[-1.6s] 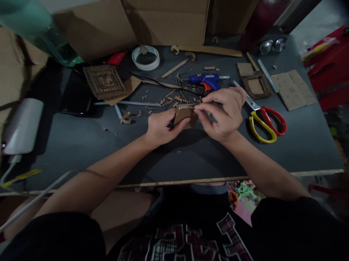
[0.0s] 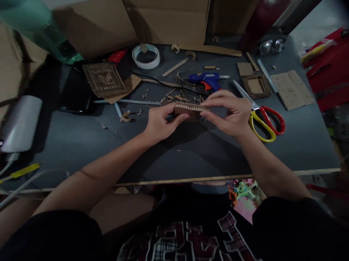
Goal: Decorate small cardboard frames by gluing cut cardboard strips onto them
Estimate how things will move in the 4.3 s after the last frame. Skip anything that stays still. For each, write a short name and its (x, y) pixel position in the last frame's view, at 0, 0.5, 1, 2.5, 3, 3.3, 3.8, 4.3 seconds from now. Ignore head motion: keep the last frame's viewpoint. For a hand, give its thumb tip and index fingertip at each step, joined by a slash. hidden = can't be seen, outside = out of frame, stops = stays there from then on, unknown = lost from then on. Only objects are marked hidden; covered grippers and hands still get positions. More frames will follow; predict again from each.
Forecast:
small cardboard square with corrugated trim: (190, 113) (191, 116) (190, 117) (191, 124) (185, 124) (187, 123) (188, 122) (190, 118)
left hand: (190, 116)/(188, 112) (184, 114)/(186, 108) (184, 112)/(185, 109) (193, 118)/(187, 118) (187, 108)/(181, 118) (187, 108)/(184, 116) (185, 105)/(181, 113) (188, 107)/(183, 114)
right hand: (199, 116)/(199, 106) (197, 115)/(195, 110) (198, 115)/(196, 110) (194, 111)/(193, 112) (194, 109)/(193, 109) (194, 107)/(195, 110) (194, 105)/(194, 108) (196, 106)/(196, 106)

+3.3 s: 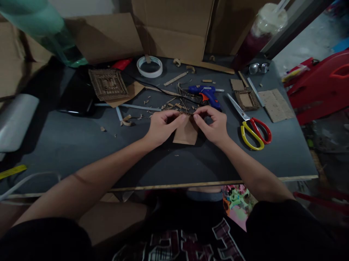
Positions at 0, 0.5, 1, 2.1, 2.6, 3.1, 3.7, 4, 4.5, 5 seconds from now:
small cardboard square with corrugated trim: (187, 130) (188, 129) (189, 126) (188, 129) (182, 120) (186, 129) stops
narrow corrugated cardboard strip: (176, 78) (176, 78) (176, 78) (176, 78) (176, 78) (176, 78) (176, 78) (173, 80) (181, 50) (187, 119)
left hand: (188, 116)/(184, 123) (186, 113)/(181, 121) (189, 115)/(183, 121) (187, 120)/(181, 126) (179, 108)/(173, 117) (184, 116)/(166, 132) (186, 124)/(169, 134) (180, 121)/(179, 126) (160, 104)/(156, 88) (172, 119)/(181, 111)
right hand: (194, 116)/(194, 118) (194, 114)/(193, 117) (196, 115)/(195, 115) (196, 122)/(197, 112) (200, 116)/(200, 112) (209, 104)/(207, 107) (194, 94)/(192, 93) (169, 68)/(180, 72) (197, 58)/(193, 58) (197, 119)/(197, 119)

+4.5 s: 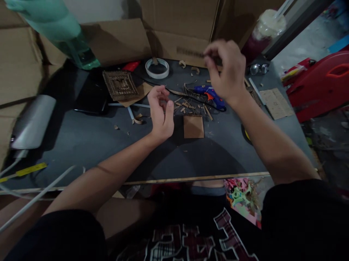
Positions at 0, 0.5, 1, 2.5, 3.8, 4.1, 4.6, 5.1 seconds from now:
narrow corrugated cardboard strip: (192, 53) (195, 116) (200, 114) (194, 111) (202, 119) (184, 101) (203, 131) (199, 126)
left hand: (173, 102)/(168, 88) (180, 117)/(189, 109) (189, 115)/(189, 114) (189, 112)/(189, 108) (197, 132)/(207, 130) (186, 112)/(183, 114) (202, 135)/(196, 132) (197, 129)/(191, 126)
right hand: (206, 60)/(202, 60) (204, 117)/(203, 116) (208, 114)/(206, 114) (209, 118)/(209, 115) (196, 144)/(200, 125) (204, 125)/(204, 125) (203, 135)/(201, 136) (202, 129)/(198, 127)

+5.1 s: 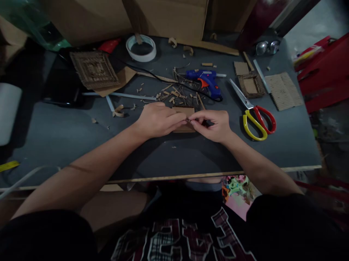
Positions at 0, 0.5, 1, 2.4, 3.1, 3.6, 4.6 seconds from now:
narrow corrugated cardboard strip: (186, 120) (183, 119) (185, 122) (183, 120) (183, 119) (184, 113) (180, 99)
left hand: (186, 123)/(181, 119) (179, 118)/(181, 117) (183, 123)/(181, 122) (180, 119)/(180, 119) (183, 123)/(183, 117) (183, 123)/(185, 115) (180, 103)/(180, 102)
right hand: (191, 122)/(188, 121) (190, 122)/(187, 122) (191, 124)/(187, 125) (189, 122)/(186, 124) (191, 123)/(188, 124) (189, 121)/(187, 115) (202, 103)/(200, 104)

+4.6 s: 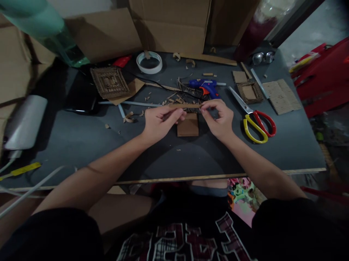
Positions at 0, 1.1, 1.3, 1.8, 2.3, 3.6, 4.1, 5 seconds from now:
narrow corrugated cardboard strip: (184, 106) (175, 86) (178, 85) (180, 103) (176, 99) (179, 92) (176, 91) (175, 93)
left hand: (185, 110)/(183, 109) (188, 121)/(185, 86) (185, 118)/(188, 95) (183, 109)/(178, 98) (185, 113)/(181, 104) (186, 114)/(183, 94) (186, 113)/(184, 97) (186, 112)/(181, 96)
right hand: (203, 109)/(202, 110) (183, 116)/(184, 115) (189, 111)/(188, 112) (186, 115)/(184, 112) (189, 115)/(185, 114) (187, 117)/(184, 114) (186, 119)/(184, 117) (188, 118)/(185, 120)

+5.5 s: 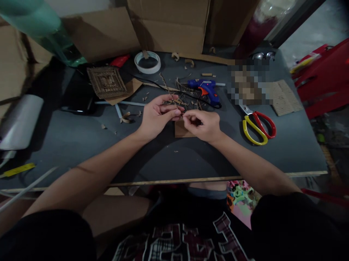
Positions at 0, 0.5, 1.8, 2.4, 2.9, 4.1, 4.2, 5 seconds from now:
narrow corrugated cardboard strip: (171, 94) (172, 95) (188, 111) (189, 94) (201, 95) (174, 89) (173, 90) (169, 98)
left hand: (183, 112)/(178, 98) (184, 113)/(178, 98) (180, 114)/(177, 95) (189, 121)/(187, 108) (186, 116)/(184, 105) (184, 111)/(183, 101) (183, 111)/(183, 100) (185, 112)/(178, 108)
right hand: (186, 118)/(183, 119) (186, 118)/(184, 119) (195, 118)/(193, 116) (188, 118)/(181, 116) (186, 117)/(189, 108) (186, 115)/(182, 113) (186, 115)/(181, 114) (188, 116)/(184, 116)

